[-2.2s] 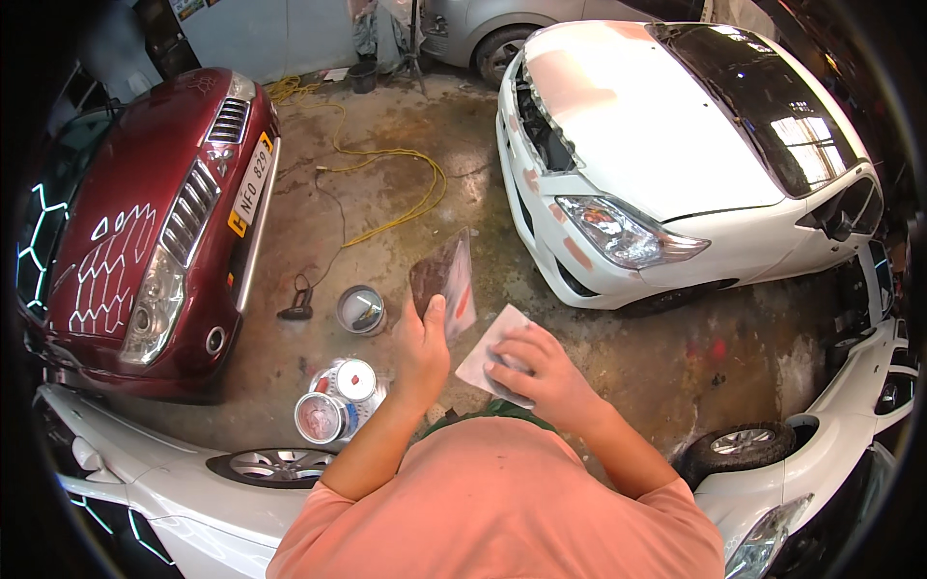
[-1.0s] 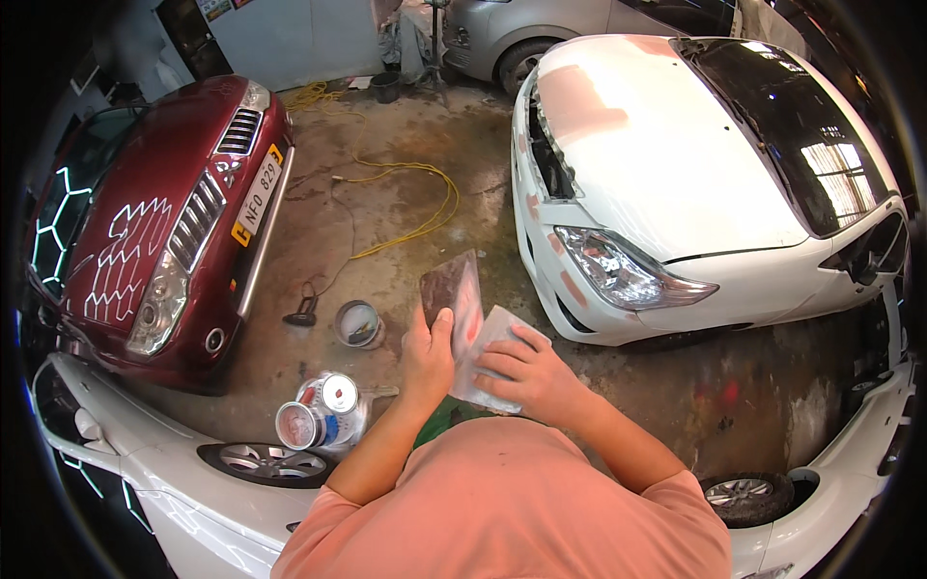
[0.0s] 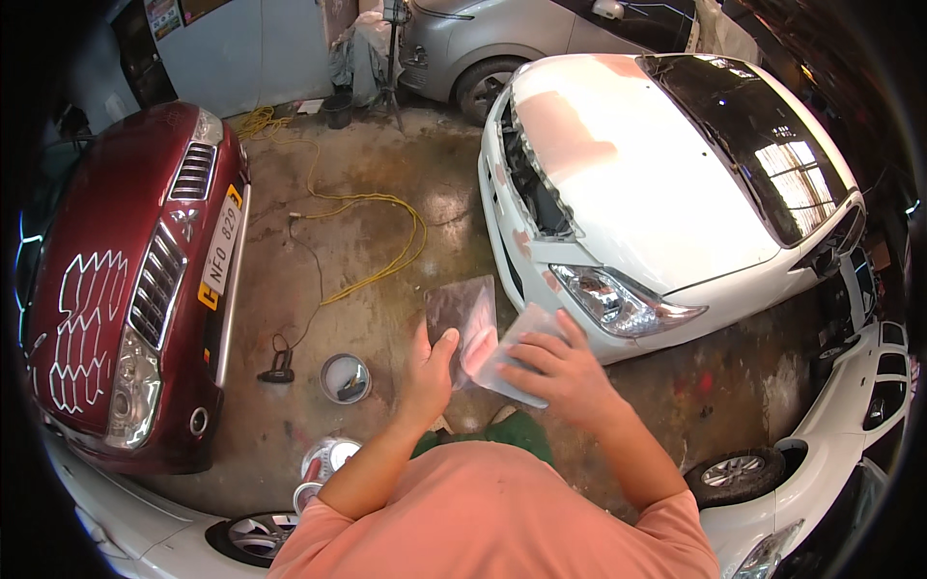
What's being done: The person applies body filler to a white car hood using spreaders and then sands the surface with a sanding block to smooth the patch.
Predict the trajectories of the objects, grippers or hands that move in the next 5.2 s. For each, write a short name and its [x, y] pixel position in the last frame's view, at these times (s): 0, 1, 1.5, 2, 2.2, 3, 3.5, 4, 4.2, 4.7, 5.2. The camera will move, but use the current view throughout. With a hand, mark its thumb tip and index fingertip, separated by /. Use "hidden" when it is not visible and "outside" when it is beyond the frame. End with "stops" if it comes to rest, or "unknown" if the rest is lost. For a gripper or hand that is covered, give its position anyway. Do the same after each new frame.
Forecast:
metal spreader with mound of pink filler: [462, 327] [464, 330] [483, 341] [460, 291] [458, 311] [485, 326] [467, 318] [464, 317] [485, 333] [457, 303] [461, 323]
metal spreader with pink-smeared edge: [521, 356] [550, 323] [541, 318] [503, 375] [495, 362] [523, 328] [508, 351] [519, 340] [535, 322] [498, 364] [549, 328]
left hand: [452, 334]/[456, 313] [450, 325]/[448, 306] [469, 335]/[471, 315] [450, 302]/[446, 277] [452, 312]/[455, 294] [472, 329]/[474, 304] [456, 318]/[458, 298] [450, 315]/[449, 292] [473, 327]/[482, 304] [446, 305]/[449, 287] [448, 317]/[446, 292]
right hand: [535, 383]/[510, 372] [559, 344]/[538, 321] [548, 348]/[530, 331] [511, 402]/[489, 389] [502, 390]/[483, 372] [532, 358]/[516, 344] [509, 385]/[496, 357] [526, 371]/[504, 354] [542, 351]/[523, 335] [504, 393]/[486, 374] [543, 359]/[522, 344]

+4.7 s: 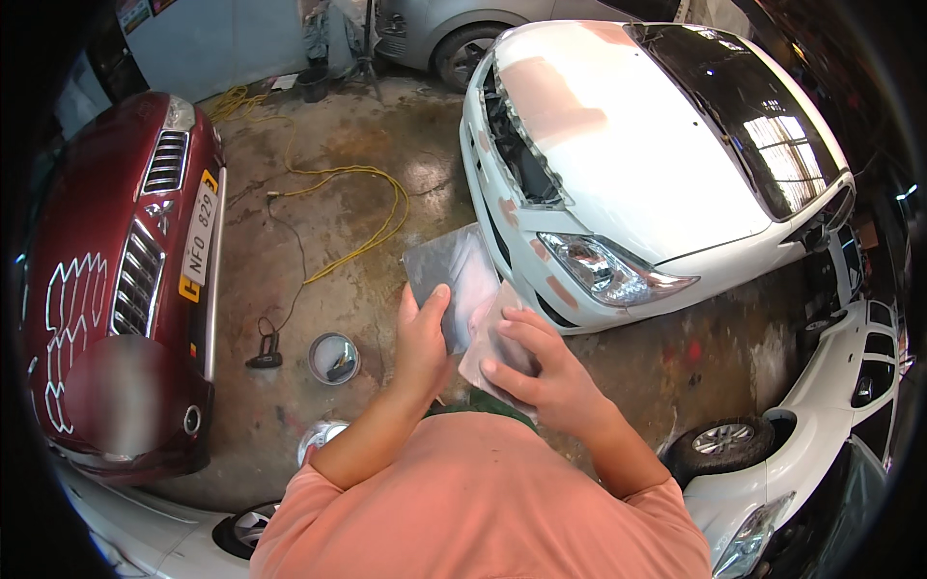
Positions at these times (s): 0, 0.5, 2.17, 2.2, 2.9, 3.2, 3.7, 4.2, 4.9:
metal spreader with mound of pink filler: [452, 282] [458, 303] [469, 292] [466, 288] [467, 316] [489, 328] [552, 317] [645, 404] [643, 446]
metal spreader with pink-smeared edge: [501, 349] [552, 307] [501, 334] [496, 341] [526, 344] [567, 302] [657, 394] [670, 447] [690, 413]
left hand: [441, 286]/[442, 265] [444, 298]/[439, 270] [458, 295]/[453, 264] [454, 291]/[448, 260] [449, 311]/[454, 296] [475, 317]/[484, 305] [539, 313]/[540, 296] [646, 403]/[640, 381] [650, 433]/[650, 422]
right hand: [507, 378]/[489, 361] [546, 339]/[525, 326] [511, 363]/[491, 353] [505, 371]/[484, 361] [536, 357]/[524, 329] [564, 327]/[573, 286] [646, 417]/[666, 387] [650, 454]/[677, 441] [704, 413]/[693, 397]

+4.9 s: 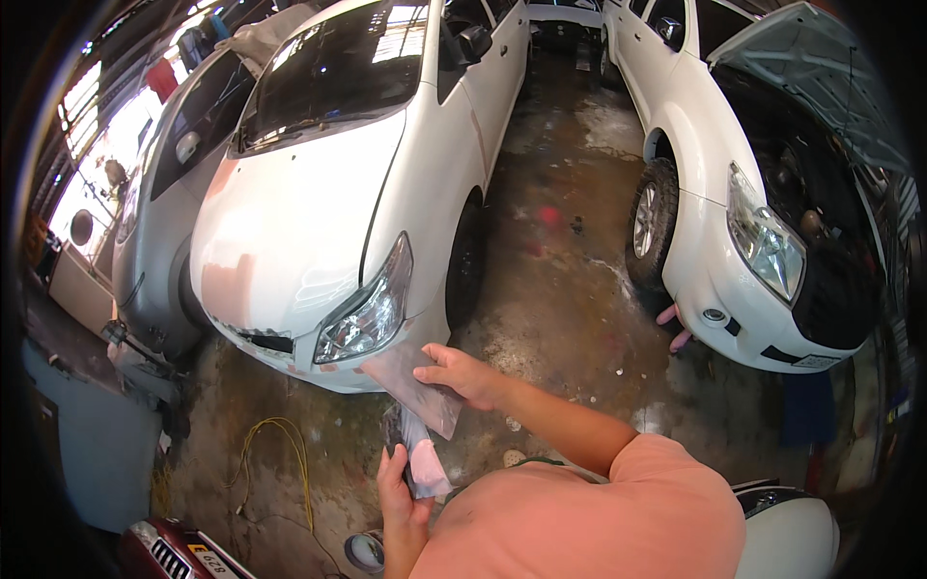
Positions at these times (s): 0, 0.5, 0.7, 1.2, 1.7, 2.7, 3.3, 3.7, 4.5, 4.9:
metal spreader with mound of pink filler: [416, 452] [391, 448] [386, 430] [392, 450] [369, 446] [367, 455] [365, 460] [361, 466] [310, 460] [298, 458]
metal spreader with pink-smeared edge: [413, 385] [459, 383] [430, 434] [437, 382] [435, 464] [422, 438] [417, 479] [405, 439] [381, 457] [344, 431]
left hand: [396, 444]/[399, 430] [374, 451]/[371, 432] [369, 438]/[375, 424] [372, 458]/[370, 441] [361, 453]/[355, 443] [359, 461]/[354, 442] [357, 468]/[350, 455] [353, 475]/[341, 461] [310, 472]/[301, 458] [287, 466]/[290, 458]
right hand: [415, 372]/[409, 366] [472, 379]/[464, 354] [445, 453]/[431, 430] [463, 393]/[430, 389] [459, 479]/[435, 487] [450, 454]/[424, 463] [442, 490]/[413, 488] [437, 454]/[410, 461] [410, 467]/[380, 470] [367, 432]/[333, 434]

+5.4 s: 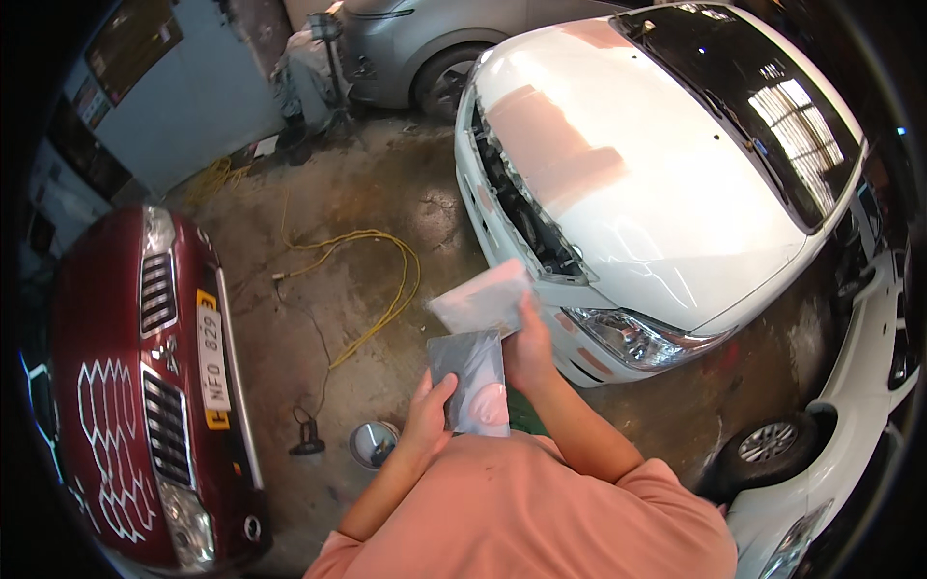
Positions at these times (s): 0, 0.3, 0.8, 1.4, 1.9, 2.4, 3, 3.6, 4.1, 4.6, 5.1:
metal spreader with mound of pink filler: [471, 382] [414, 313] [375, 208] [387, 172] [447, 175] [411, 174] [396, 106] [387, 156] [407, 214] [398, 269] [408, 267]
metal spreader with pink-smeared edge: [481, 301] [415, 244] [376, 166] [398, 136] [468, 131] [518, 201] [427, 146] [512, 200] [568, 174] [549, 192] [551, 198]
left hand: [450, 373]/[452, 354] [393, 305]/[395, 292] [358, 200]/[358, 197] [373, 162]/[376, 162] [437, 160]/[444, 163] [396, 163]/[409, 167] [380, 112]/[383, 104] [371, 149]/[364, 153] [390, 209]/[377, 218] [381, 266]/[373, 282] unknown
right hand: [525, 291]/[491, 283] [470, 244]/[441, 244] [497, 221]/[507, 225] [500, 204]/[509, 208] [500, 130]/[475, 131] [522, 204]/[530, 196] [430, 171]/[403, 146] [559, 195]/[520, 188] [585, 193]/[565, 188] [570, 200]/[559, 206] [572, 205]/[562, 209]

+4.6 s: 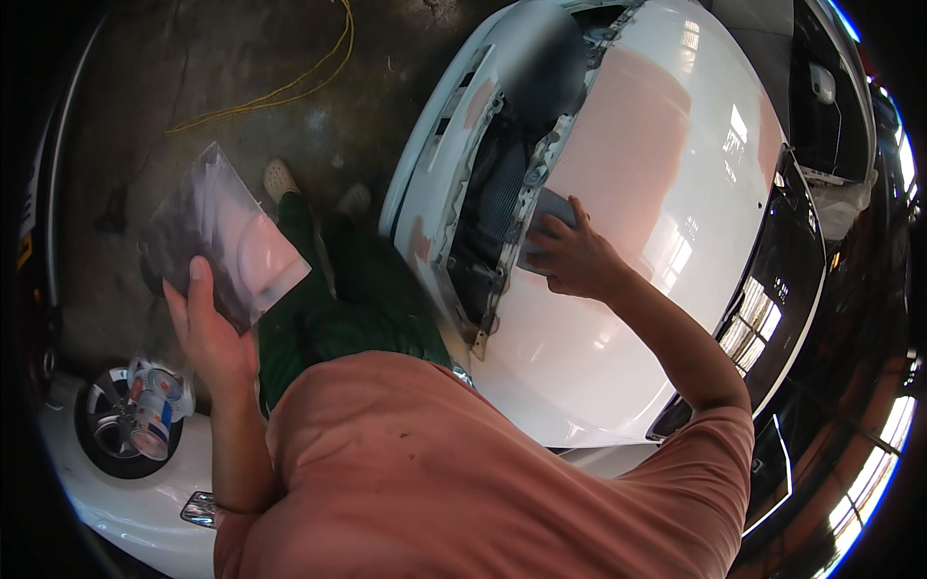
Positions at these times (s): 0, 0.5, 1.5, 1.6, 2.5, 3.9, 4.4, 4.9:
metal spreader with mound of pink filler: [226, 240] [246, 241] [285, 242] [287, 241] [503, 207] [426, 208] [457, 222] [507, 231]
metal spreader with pink-smeared edge: [547, 232] [540, 239] [561, 235] [586, 250] [591, 279] [635, 277] [646, 294] [560, 307]
right hand: [552, 275]/[536, 262] [548, 280]/[533, 269] [569, 278]/[552, 265] [590, 291]/[573, 276] [565, 334]/[564, 280] [632, 318]/[619, 303] [640, 330]/[627, 311] [538, 354]/[549, 290]

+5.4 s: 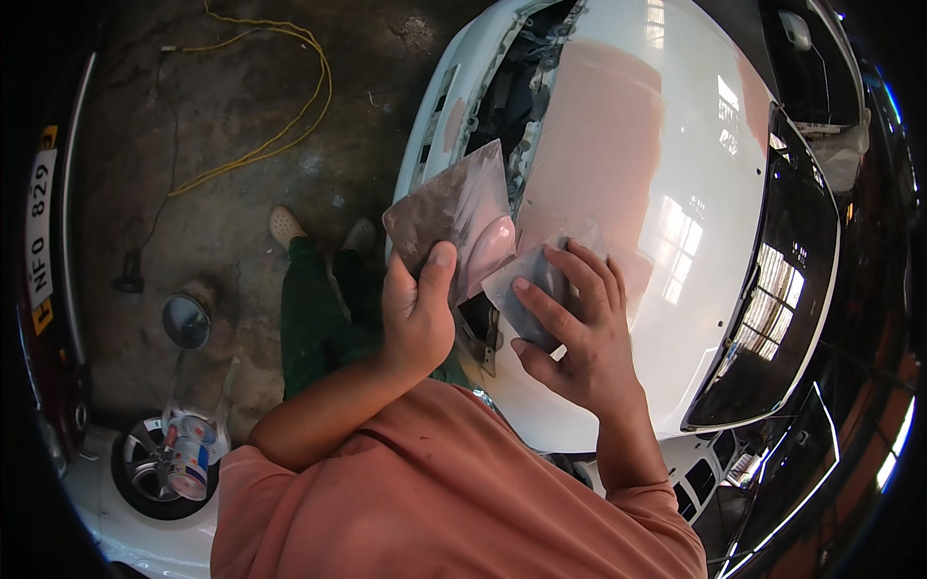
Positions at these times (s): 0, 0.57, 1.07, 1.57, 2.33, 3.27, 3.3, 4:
metal spreader with mound of pink filler: [452, 224] [345, 232] [304, 257] [308, 258] [317, 255] [364, 256] [370, 260] [530, 269]
metal spreader with pink-smeared edge: [540, 289] [563, 232] [557, 220] [558, 210] [548, 203] [589, 216] [597, 219] [580, 323]
left hand: [444, 251]/[443, 212] [324, 249]/[313, 226] [286, 270]/[275, 249] [291, 272]/[281, 248] [301, 272]/[291, 248] [344, 264]/[347, 243] [348, 263]/[353, 243] [518, 251]/[521, 239]
right hand: [521, 345]/[517, 290] [568, 276]/[548, 257] [568, 262]/[547, 247] [567, 254]/[547, 234] [564, 246]/[540, 227] [601, 261]/[577, 240] [606, 263]/[584, 242] [564, 368]/[573, 311]

